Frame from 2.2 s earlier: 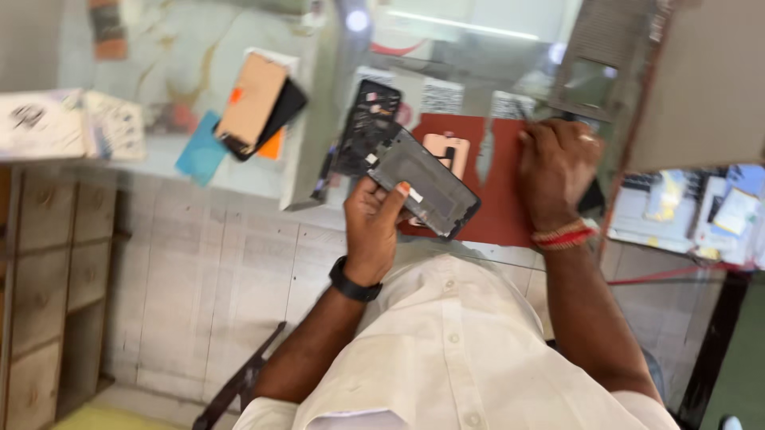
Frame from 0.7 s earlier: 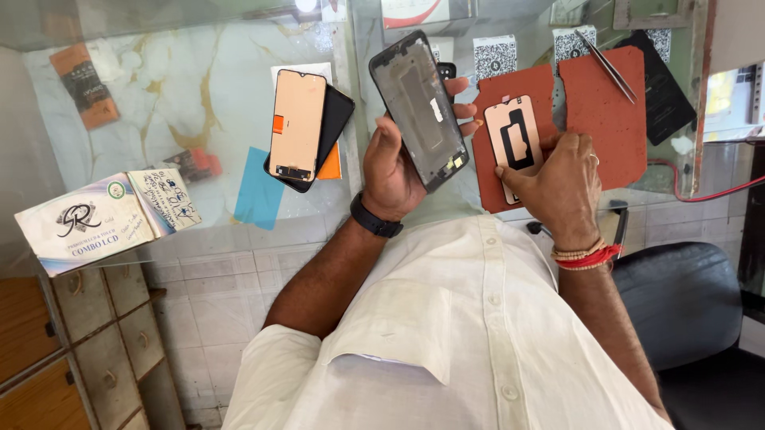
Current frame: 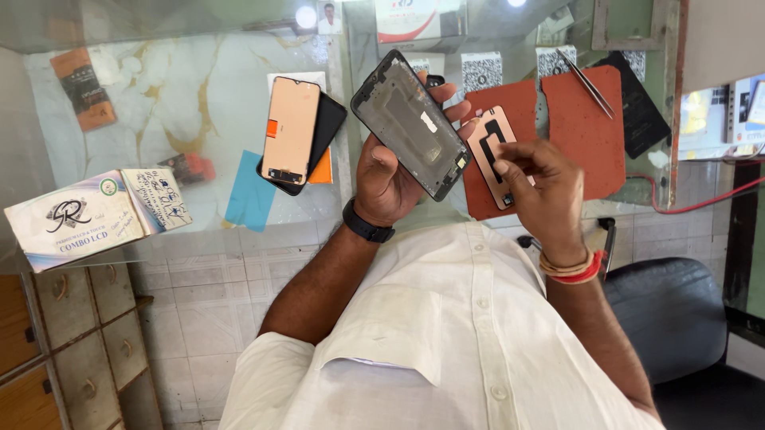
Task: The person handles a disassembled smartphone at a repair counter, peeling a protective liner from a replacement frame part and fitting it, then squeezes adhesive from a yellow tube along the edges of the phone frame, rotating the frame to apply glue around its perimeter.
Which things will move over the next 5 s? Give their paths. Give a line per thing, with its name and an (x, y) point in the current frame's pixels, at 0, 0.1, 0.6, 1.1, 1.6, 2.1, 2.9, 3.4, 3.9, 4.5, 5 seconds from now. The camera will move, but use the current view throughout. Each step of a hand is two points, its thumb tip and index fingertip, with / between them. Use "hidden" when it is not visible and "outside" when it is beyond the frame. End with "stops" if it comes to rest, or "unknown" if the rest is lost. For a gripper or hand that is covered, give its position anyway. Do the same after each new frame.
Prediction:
dark phone mid-frame chassis: (411, 124) (422, 129) (435, 117) (435, 68) (447, 74) (465, 88) (384, 122) (355, 106) (350, 112) (430, 140) (487, 162)
copper-backed replacement screen with printed front film: (496, 155) (496, 155) (496, 155) (496, 155) (496, 155) (496, 155) (530, 158) (542, 182) (674, 160) (719, 153) outside
left hand: (377, 156)/(419, 74) (389, 160)/(433, 79) (396, 139)/(448, 73) (380, 61)/(465, 28) (392, 59)/(477, 36) (418, 70)/(494, 63) (350, 144)/(387, 84) (341, 93)/(363, 81) (334, 71)/(382, 62) (422, 129)/(447, 119) (467, 142)/(512, 137)
right hand: (497, 162)/(502, 147) (492, 166)/(489, 158) (491, 159)/(497, 163) (556, 150)/(586, 142) (478, 189)/(508, 144) (447, 211)/(456, 182) (480, 177)/(523, 169) (468, 187)/(501, 173) (565, 146)/(546, 124) (605, 155)/(561, 120) (656, 179)/(649, 152)

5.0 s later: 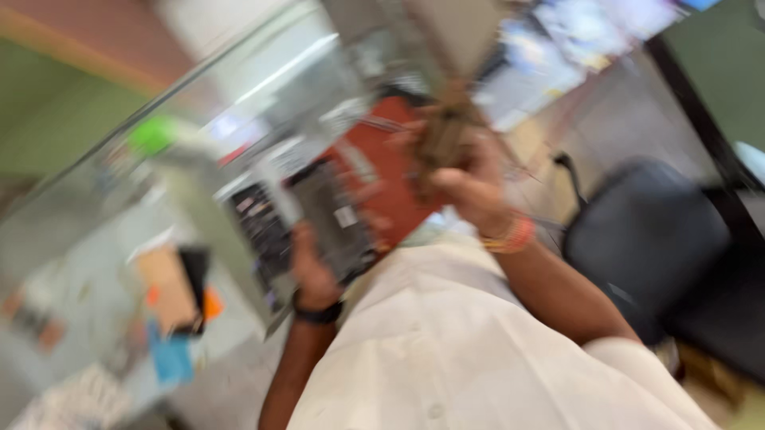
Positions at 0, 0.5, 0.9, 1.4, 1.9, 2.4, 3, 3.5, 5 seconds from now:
dark phone mid-frame chassis: (332, 221) (373, 224) (388, 216) (339, 202) (329, 193) (367, 209) (371, 213) (336, 190) (359, 174)
copper-backed replacement screen with printed front film: (442, 143) (428, 151) (442, 145) (427, 151) (365, 169) (391, 150) (397, 136) (350, 184) (342, 183)
left hand: (297, 220)/(347, 187) (348, 247)/(387, 175) (373, 257)/(399, 189) (319, 221)/(347, 155) (309, 212)/(327, 149) (362, 242)/(366, 165) (369, 241)/(367, 169) (331, 204)/(319, 155) (352, 180)/(352, 141)
right hand: (439, 177)/(435, 151) (440, 184)/(431, 120) (458, 168)/(441, 117) (437, 178)/(434, 121) (380, 179)/(377, 136) (411, 150)/(397, 130) (414, 137)/(403, 117) (370, 200)/(363, 156) (361, 199)/(351, 158)

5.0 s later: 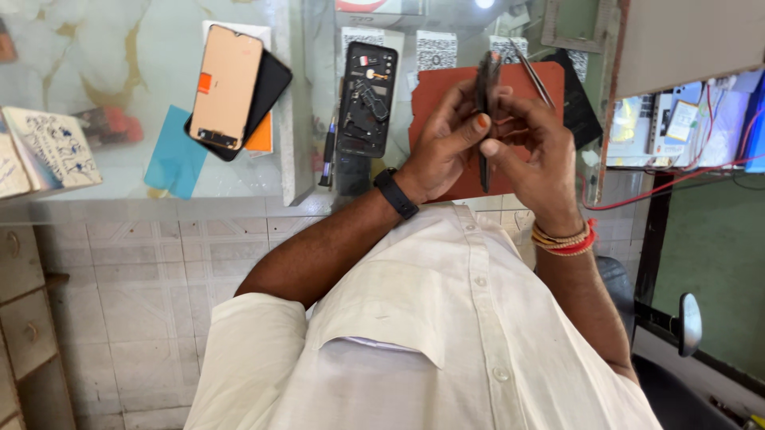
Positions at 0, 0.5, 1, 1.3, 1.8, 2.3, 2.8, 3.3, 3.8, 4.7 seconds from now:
dark phone mid-frame chassis: (482, 117) (451, 102) (455, 111) (455, 109) (467, 115) (466, 119) (470, 121) (471, 122) (462, 118) (463, 135)
copper-backed replacement screen with printed front film: (491, 113) (456, 95) (466, 102) (461, 102) (472, 109) (473, 112) (476, 114) (477, 115) (467, 112) (468, 127)
left hand: (481, 117)/(492, 81) (421, 71)/(473, 60) (429, 77)/(485, 74) (426, 78)/(482, 81) (428, 82)/(483, 88) (431, 90)/(484, 97) (452, 102)/(493, 86) (466, 106)/(487, 87) (453, 102)/(482, 85) (431, 98)/(479, 116)
right hand: (481, 141)/(496, 97) (502, 144)/(521, 122) (486, 148)/(485, 136) (481, 145)/(479, 134) (489, 152)/(516, 133) (486, 153)/(494, 149) (496, 157)/(505, 155) (497, 166)/(505, 159) (490, 165)/(566, 161) (488, 159)/(544, 140)

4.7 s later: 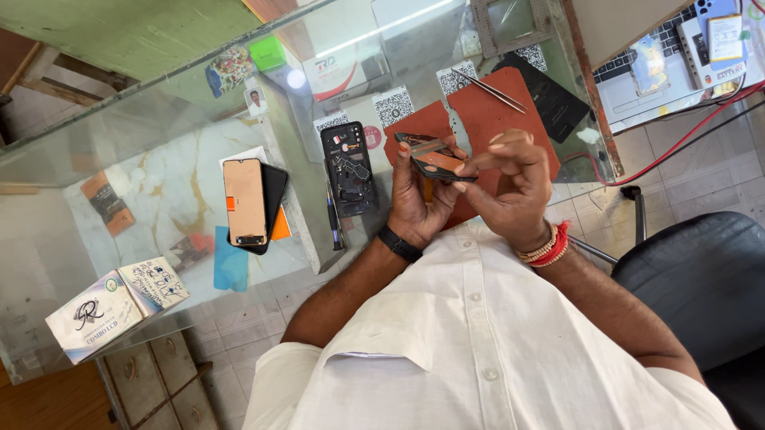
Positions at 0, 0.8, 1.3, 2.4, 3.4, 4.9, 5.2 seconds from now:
dark phone mid-frame chassis: (433, 165) (433, 164) (434, 166) (434, 168) (435, 169) (433, 152) (431, 144)
copper-backed replacement screen with printed front film: (435, 156) (436, 157) (437, 159) (437, 161) (438, 162) (435, 146) (432, 136)
left hand: (398, 143)/(451, 139) (401, 143)/(446, 145) (397, 145)/(448, 144) (410, 146)/(456, 149) (404, 148)/(451, 145) (438, 167)/(420, 102) (436, 146)/(445, 125)
right hand: (459, 179)/(494, 148) (485, 173)/(493, 174) (465, 184)/(470, 186) (469, 188)/(466, 188) (450, 203)/(465, 175) (463, 186)/(457, 173) (464, 183)/(457, 177)

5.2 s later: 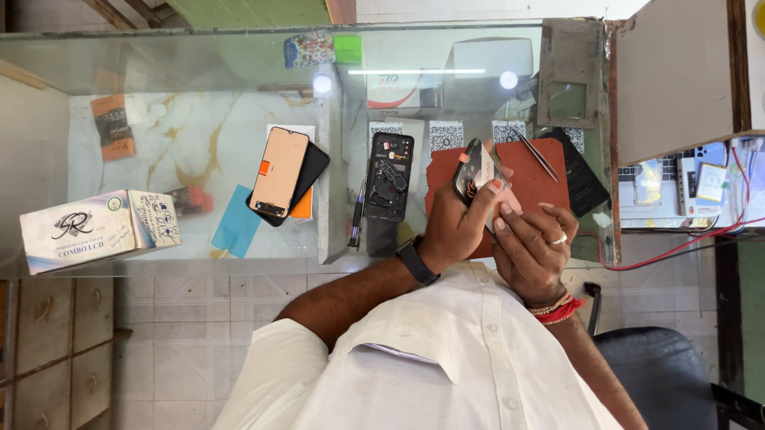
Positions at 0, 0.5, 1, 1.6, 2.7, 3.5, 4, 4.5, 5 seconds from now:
dark phone mid-frame chassis: (482, 183) (481, 210) (486, 220) (481, 193) (477, 189) (456, 184) (463, 191) (461, 194) (498, 158)
copper-backed replacement screen with printed front film: (485, 177) (484, 207) (487, 216) (486, 190) (481, 186) (459, 181) (466, 187) (464, 190) hidden
left hand: (492, 186)/(501, 171) (483, 205)/(500, 153) (485, 224)/(499, 177) (468, 181)/(473, 168) (466, 179)/(478, 156) (449, 156)/(483, 133) (441, 152)/(483, 160) (438, 149)/(473, 166) (476, 175)/(469, 160)
right hand: (497, 228)/(495, 221) (503, 229)/(527, 203) (504, 213)/(508, 208) (487, 223)/(510, 196) (488, 225)/(498, 218) (510, 202)/(499, 221) (490, 224)/(499, 218) (496, 224)/(499, 224) (533, 199)/(535, 197)

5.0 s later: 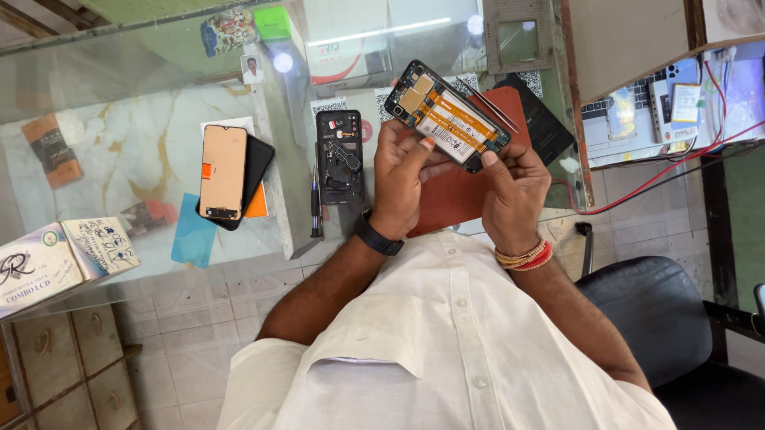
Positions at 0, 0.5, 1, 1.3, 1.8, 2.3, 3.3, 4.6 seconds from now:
dark phone mid-frame chassis: (447, 116) (437, 118) (436, 120) (442, 116) (443, 117) (447, 117) (448, 119) (424, 146)
left hand: (426, 138)/(418, 122) (452, 147)/(401, 109) (440, 143)/(399, 106) (457, 145)/(406, 101) (454, 136)/(409, 96) (460, 142)/(410, 93) (460, 145)/(411, 96) (400, 140)/(448, 125)
right hand: (489, 155)/(492, 152) (478, 160)/(481, 153) (471, 164)/(481, 162) (474, 162)/(487, 161) (473, 164)/(487, 164) (484, 162)/(485, 149) (480, 159)/(485, 151) (436, 167)/(470, 165)

